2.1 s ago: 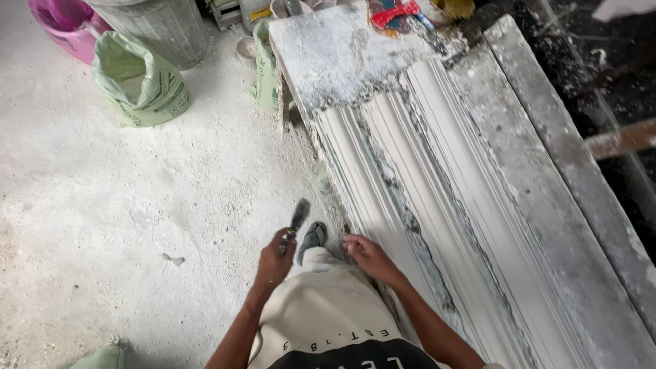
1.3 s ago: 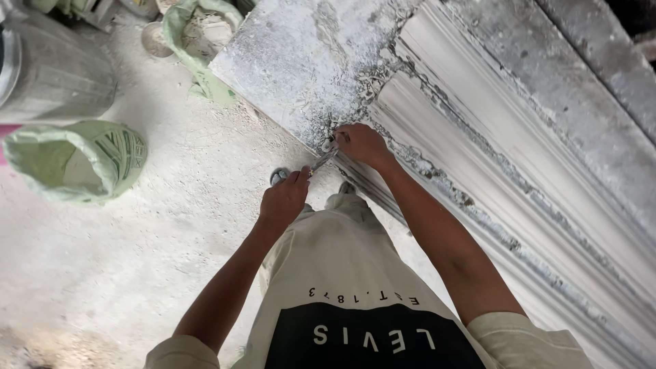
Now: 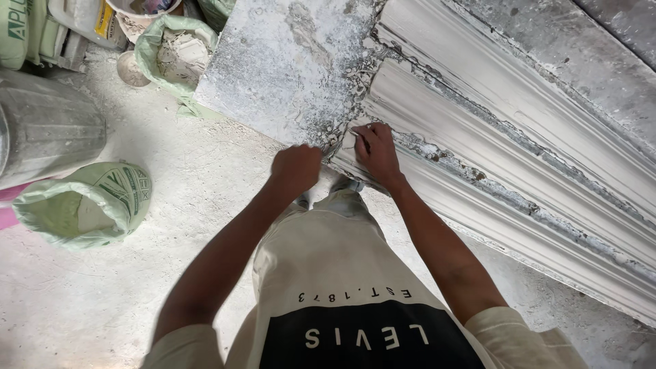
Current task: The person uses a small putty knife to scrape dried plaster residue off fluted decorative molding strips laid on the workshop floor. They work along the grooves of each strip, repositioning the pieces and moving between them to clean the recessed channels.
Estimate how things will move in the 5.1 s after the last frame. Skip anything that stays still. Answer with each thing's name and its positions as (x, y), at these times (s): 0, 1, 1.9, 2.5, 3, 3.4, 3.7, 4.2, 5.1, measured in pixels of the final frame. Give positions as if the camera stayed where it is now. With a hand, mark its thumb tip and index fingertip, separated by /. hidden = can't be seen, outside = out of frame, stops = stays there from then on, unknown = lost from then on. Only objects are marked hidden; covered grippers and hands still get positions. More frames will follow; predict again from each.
small putty knife: (324, 158) (316, 152) (325, 146) (335, 133) (330, 135) (325, 137) (315, 130) (296, 117) (290, 117)
left hand: (314, 163)/(315, 160) (299, 169)/(302, 152) (313, 163)/(312, 152) (325, 146)/(324, 149) (348, 140)/(337, 136) (315, 141)/(311, 142) (333, 137)/(330, 138) (296, 134)/(287, 123) (296, 131)/(285, 128)
right hand: (358, 139)/(356, 130) (347, 134)/(354, 135) (349, 136)/(353, 139) (350, 137)/(352, 135) (348, 144)/(351, 136) (346, 138)/(353, 141) (346, 137)/(351, 134) (352, 89)/(360, 93) (338, 69)/(339, 68)

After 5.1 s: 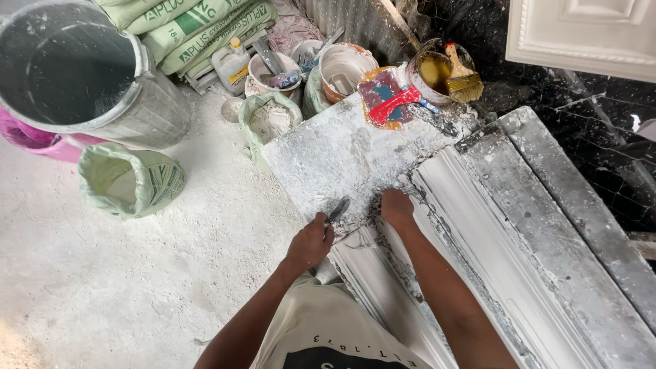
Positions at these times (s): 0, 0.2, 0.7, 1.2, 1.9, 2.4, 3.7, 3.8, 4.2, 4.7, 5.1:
small putty knife: (333, 215) (336, 210) (361, 214) (373, 222) (380, 217) (381, 220) (379, 221) stops
left hand: (332, 228)/(324, 221) (332, 223)/(325, 215) (357, 225)/(356, 215) (360, 233)/(366, 224) (371, 228)/(369, 226) (364, 237)/(366, 227) (365, 232)/(367, 223) (363, 233)/(365, 224) (375, 228)/(373, 225) (357, 224)/(360, 216) (357, 228)/(359, 221)
right hand: (388, 200)/(389, 199) (385, 201)/(392, 201) (395, 204)/(387, 208) (399, 202)/(390, 200) (399, 203)/(387, 199) (403, 200)/(385, 202) (404, 212)/(408, 211) (406, 215)/(410, 210) (401, 216)/(402, 209) (397, 217)/(400, 219) (396, 224)/(399, 233)

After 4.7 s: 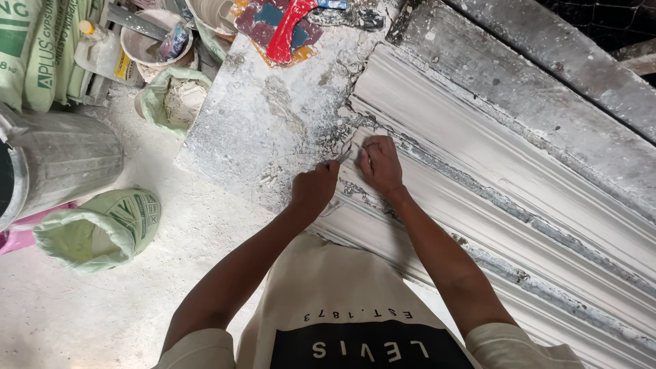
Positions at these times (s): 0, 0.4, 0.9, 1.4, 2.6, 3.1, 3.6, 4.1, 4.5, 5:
small putty knife: (339, 159) (342, 160) (325, 157) (352, 152) (302, 159) (296, 160) (334, 115) (330, 115) (331, 114) (341, 123)
left hand: (327, 177)/(325, 168) (329, 181)/(327, 172) (346, 145)/(335, 143) (342, 160)/(339, 156) (310, 144)/(304, 147) (300, 156)/(294, 159) (344, 111)/(333, 110) (351, 115)/(331, 110) (341, 112)/(331, 115) (355, 133)/(352, 117)
right hand: (361, 152)/(365, 152) (363, 161)/(370, 168) (361, 160)/(365, 163) (365, 157)/(368, 160) (371, 131)/(379, 139) (358, 122)/(356, 127) (348, 118)/(344, 122) (351, 130)/(345, 133) (353, 127)/(355, 138) (363, 121)/(359, 135)

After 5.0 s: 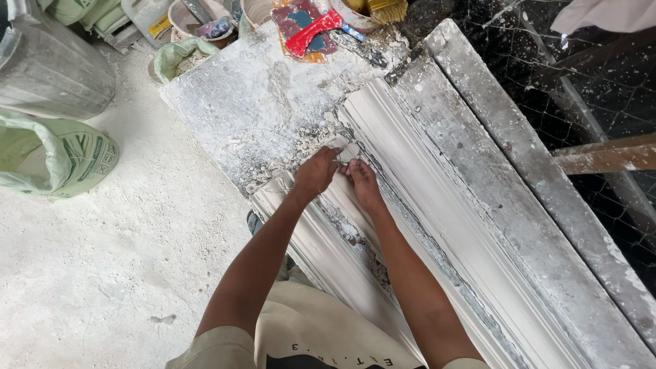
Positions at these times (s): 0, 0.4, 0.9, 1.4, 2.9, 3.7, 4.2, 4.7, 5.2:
small putty knife: (332, 150) (309, 131) (332, 163) (370, 200) (396, 219) (389, 197) (373, 182) (371, 191) (327, 155)
left hand: (340, 162)/(343, 149) (322, 140)/(315, 138) (326, 153)/(337, 160) (352, 198)/(357, 183) (380, 213)/(390, 197) (374, 187)/(372, 184) (367, 173)/(366, 166) (364, 205)/(362, 203) (324, 161)/(320, 156)
right hand: (351, 154)/(343, 166) (323, 192)/(331, 196) (330, 208)/(345, 175) (374, 213)/(374, 195) (397, 233)/(401, 216) (387, 208)/(388, 192) (375, 193)/(376, 175) (369, 214)/(381, 197) (394, 281)/(405, 270)

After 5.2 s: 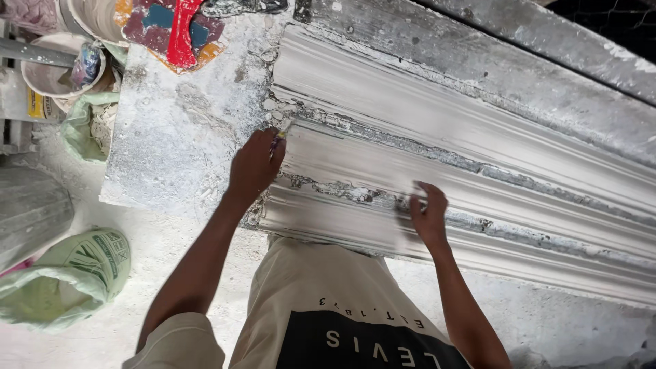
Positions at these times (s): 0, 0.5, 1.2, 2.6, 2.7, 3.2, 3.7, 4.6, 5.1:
small putty knife: (281, 135) (312, 124) (371, 139) (402, 147) (413, 149) (435, 154) (438, 160) (504, 178) (502, 177)
left hand: (283, 143)/(276, 141) (292, 118)/(299, 111) (357, 129)/(358, 128) (391, 145)/(396, 132) (397, 145)/(400, 135) (423, 145)/(426, 141) (431, 153)/(435, 149) (495, 172)/(496, 165) (491, 174)/(495, 165)
right hand: (413, 197)/(417, 182) (428, 209)/(443, 195) (424, 211)/(440, 197) (484, 223)/(494, 211) (486, 225)/(497, 212) (487, 225)/(499, 213) (482, 227)/(497, 215) (487, 231)/(500, 219) (565, 246)/(585, 237)

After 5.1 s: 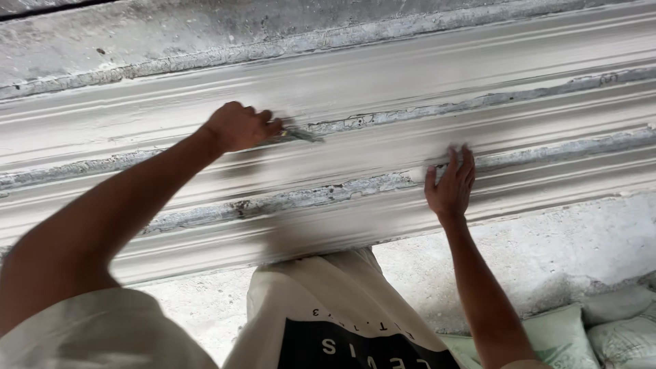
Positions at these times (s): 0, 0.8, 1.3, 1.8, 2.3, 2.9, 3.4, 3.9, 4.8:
small putty knife: (291, 130) (367, 122) (387, 120) (426, 112) (455, 108) (529, 93) (536, 93) (523, 97) (520, 99)
left hand: (268, 135)/(276, 121) (349, 124)/(352, 116) (362, 120)/(372, 111) (406, 112)/(409, 103) (442, 108)/(444, 99) (507, 91)/(510, 83) (517, 94)/(521, 82) (516, 104)/(510, 96) (506, 100)/(510, 91)
right hand: (434, 168)/(453, 148) (440, 171)/(460, 150) (430, 171)/(450, 154) (473, 181)/(487, 159) (576, 150)/(591, 132) (569, 151)/(584, 133) outside outside outside

